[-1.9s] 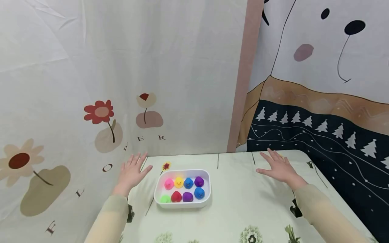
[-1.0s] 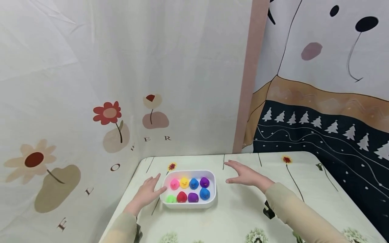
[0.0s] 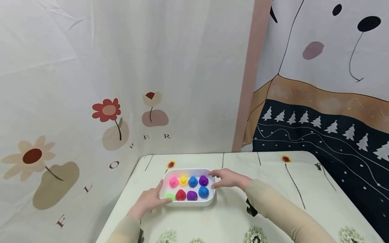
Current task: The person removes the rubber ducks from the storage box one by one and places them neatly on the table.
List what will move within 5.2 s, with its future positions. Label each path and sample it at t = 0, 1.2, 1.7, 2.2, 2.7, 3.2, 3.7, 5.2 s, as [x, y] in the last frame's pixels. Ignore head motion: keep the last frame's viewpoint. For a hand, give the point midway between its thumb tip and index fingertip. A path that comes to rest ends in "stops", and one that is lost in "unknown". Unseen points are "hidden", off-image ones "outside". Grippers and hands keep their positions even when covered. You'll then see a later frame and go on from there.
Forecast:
blue rubber duck: [204, 192] [204, 192] [204, 192] [204, 192] [203, 193] [203, 189] [206, 184] [227, 174]
right hand: [203, 182] [198, 192] [198, 193] [199, 194] [199, 194] [199, 191] [202, 186] [221, 175]

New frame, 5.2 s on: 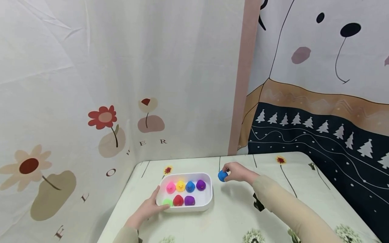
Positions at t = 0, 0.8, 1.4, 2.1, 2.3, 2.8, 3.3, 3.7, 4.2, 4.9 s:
blue rubber duck: [223, 176] [227, 179] [230, 182] stops
right hand: [218, 178] [224, 182] [226, 185] [226, 185] [225, 184] [225, 183] [223, 178] [215, 178] [206, 179] [196, 181]

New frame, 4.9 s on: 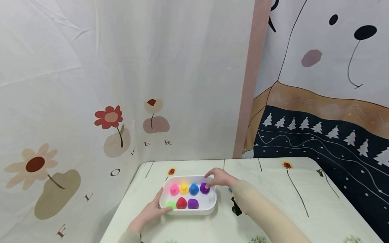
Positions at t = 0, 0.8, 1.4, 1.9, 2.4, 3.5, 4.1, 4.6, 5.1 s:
purple rubber duck: [205, 188] [205, 188] [204, 188] [204, 185] [205, 179] [220, 175] [232, 174] [239, 178] [246, 183]
right hand: [200, 183] [199, 188] [199, 189] [199, 187] [201, 180] [215, 175] [226, 174] [234, 179] [241, 183]

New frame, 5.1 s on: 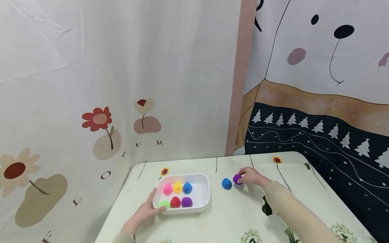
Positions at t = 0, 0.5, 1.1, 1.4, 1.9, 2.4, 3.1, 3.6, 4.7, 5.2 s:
right hand: [233, 180] [235, 182] [235, 184] [235, 184] [235, 184] [231, 177] [213, 177] [202, 180] [185, 195] [183, 199]

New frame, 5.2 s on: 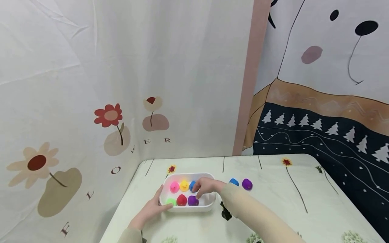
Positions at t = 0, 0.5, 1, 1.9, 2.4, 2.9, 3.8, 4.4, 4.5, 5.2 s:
purple rubber duck: [193, 200] [193, 200] [193, 201] [193, 199] [195, 192] [199, 189] [214, 178] [227, 174] [230, 174] [244, 173]
right hand: [189, 197] [188, 201] [188, 202] [189, 200] [190, 193] [195, 190] [209, 179] [223, 175] [225, 174] [240, 174]

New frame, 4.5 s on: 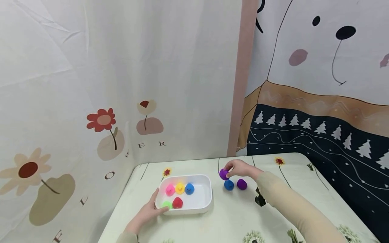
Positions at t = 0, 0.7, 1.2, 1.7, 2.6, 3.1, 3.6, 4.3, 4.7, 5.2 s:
purple rubber duck: [224, 174] [239, 173] [246, 175] [252, 178] [255, 183] stops
right hand: [220, 175] [234, 174] [242, 175] [247, 178] [251, 182] stops

